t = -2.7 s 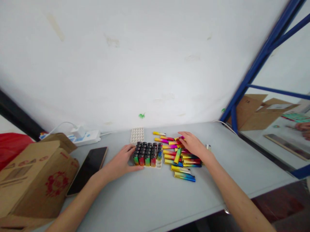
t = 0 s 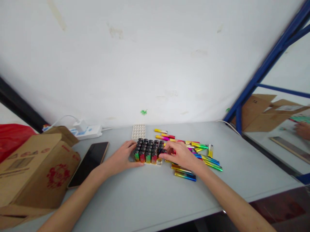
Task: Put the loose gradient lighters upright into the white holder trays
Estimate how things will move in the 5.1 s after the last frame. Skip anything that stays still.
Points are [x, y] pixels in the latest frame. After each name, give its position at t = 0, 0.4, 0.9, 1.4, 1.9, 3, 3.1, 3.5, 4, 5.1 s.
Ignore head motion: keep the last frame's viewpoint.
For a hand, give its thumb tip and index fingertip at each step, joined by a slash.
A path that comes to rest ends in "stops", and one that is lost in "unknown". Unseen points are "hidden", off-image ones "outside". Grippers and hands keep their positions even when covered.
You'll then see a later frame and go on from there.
green-gold gradient lighter: [179, 154] [179, 154] [179, 154] [177, 152] [176, 138] [175, 143] [174, 142] [168, 148] [165, 149] [164, 152]
left hand: [144, 164]/[142, 147] [143, 164]/[142, 147] [143, 164]/[142, 148] [143, 164]/[142, 148] [143, 164]/[142, 148] [149, 160]/[144, 144] stops
right hand: [159, 156]/[166, 155] [160, 161]/[168, 158] [176, 139]/[177, 142] [180, 152]/[179, 148] [177, 138]/[177, 134] [168, 139]/[169, 146] [168, 138]/[167, 144] [165, 149]/[169, 154] [164, 150]/[168, 150] [137, 140]/[134, 135]

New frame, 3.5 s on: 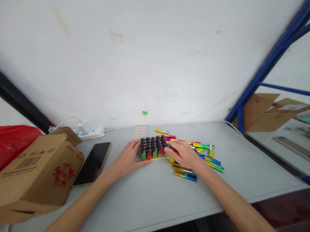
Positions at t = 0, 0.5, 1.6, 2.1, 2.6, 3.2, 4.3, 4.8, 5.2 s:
white holder tray full of lighters: [154, 151] [154, 151] [154, 151] [154, 151] [148, 149] [142, 133] [158, 130] stops
white holder tray, mostly empty: [140, 132] [140, 132] [138, 133] [148, 124] [157, 129] [158, 144] [151, 159] [155, 156] [160, 149]
green-gold gradient lighter: [168, 148] [165, 150] [165, 152] [165, 152] [158, 150] [152, 132] [167, 131] stops
left hand: [150, 161]/[146, 145] [150, 161]/[146, 146] [150, 162]/[146, 143] [150, 162]/[144, 151] [144, 159]/[139, 147] [141, 141]/[136, 138] [141, 154]/[139, 150] [148, 166]/[147, 154] [153, 159]/[153, 146]
right hand: [165, 150]/[170, 154] [165, 150]/[168, 151] [138, 141]/[135, 135] [145, 126]/[145, 124] [155, 129]/[158, 133] [157, 143]/[160, 145] [138, 164]/[143, 161] [181, 137]/[177, 134] [183, 140]/[180, 137]

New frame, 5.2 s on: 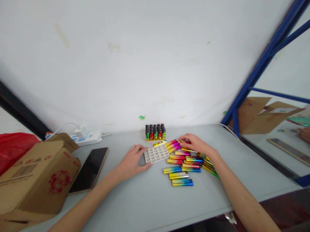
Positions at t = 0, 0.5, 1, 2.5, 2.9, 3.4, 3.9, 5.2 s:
magenta-gold gradient lighter: [174, 149] [170, 148] [163, 138] [147, 152] [143, 151] [145, 148] stops
left hand: [150, 164]/[150, 150] [149, 166]/[148, 153] [149, 170]/[148, 151] [150, 169]/[146, 155] stops
right hand: [180, 144]/[178, 141] [176, 148]/[173, 146] [168, 129]/[168, 131] [148, 150]/[150, 153] [145, 153]/[146, 152] [152, 150]/[151, 151] [162, 146]/[160, 143] [160, 135]/[162, 150]

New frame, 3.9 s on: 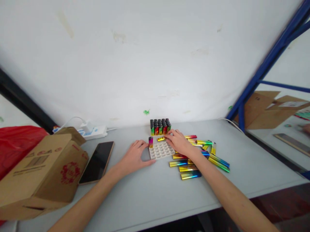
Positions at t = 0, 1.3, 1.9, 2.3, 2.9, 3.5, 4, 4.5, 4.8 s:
silver-gold gradient lighter: [162, 139] [168, 141] [166, 141] [158, 147] [155, 145] [152, 145] stops
red-gold gradient lighter: [191, 137] [191, 137] [191, 137] [191, 137] [191, 137] [191, 137] [187, 136] [176, 131] [169, 141]
right hand: [167, 140]/[164, 137] [166, 129]/[168, 144] [165, 130]/[164, 144] [155, 143]/[156, 142] [155, 144]/[154, 143] [156, 142]/[162, 145] [187, 137]/[187, 136] [173, 128]/[174, 129] [167, 130]/[166, 139]

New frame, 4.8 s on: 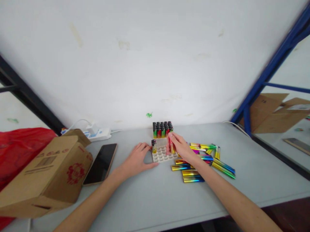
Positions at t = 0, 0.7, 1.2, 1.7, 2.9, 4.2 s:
red-gold gradient lighter: [171, 144] [173, 143] [164, 146] [158, 149] [155, 150] [155, 150]
green-gold gradient lighter: [208, 146] [208, 146] [208, 146] [208, 146] [207, 140] [169, 143]
right hand: [169, 133]/[168, 142] [167, 141]/[172, 148] [161, 144]/[163, 149] [156, 150]/[158, 151] [206, 142]/[206, 140] [163, 141]/[169, 149]

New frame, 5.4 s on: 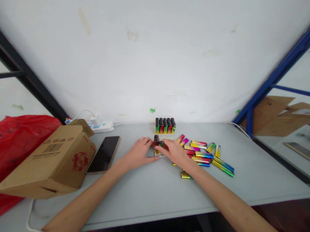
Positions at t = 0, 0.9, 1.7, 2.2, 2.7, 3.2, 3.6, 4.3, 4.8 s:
pink-gold gradient lighter: [180, 139] [180, 139] [177, 130] [174, 137] [173, 141] [173, 141] [173, 141] [166, 143] [159, 150]
right hand: [155, 148]/[162, 150] [191, 147]/[190, 148] [175, 130]/[175, 129] [171, 132]/[172, 140] [171, 135]/[174, 146] [170, 134]/[173, 146] [170, 131]/[173, 146] [162, 142]/[164, 144] [159, 151]/[160, 152]

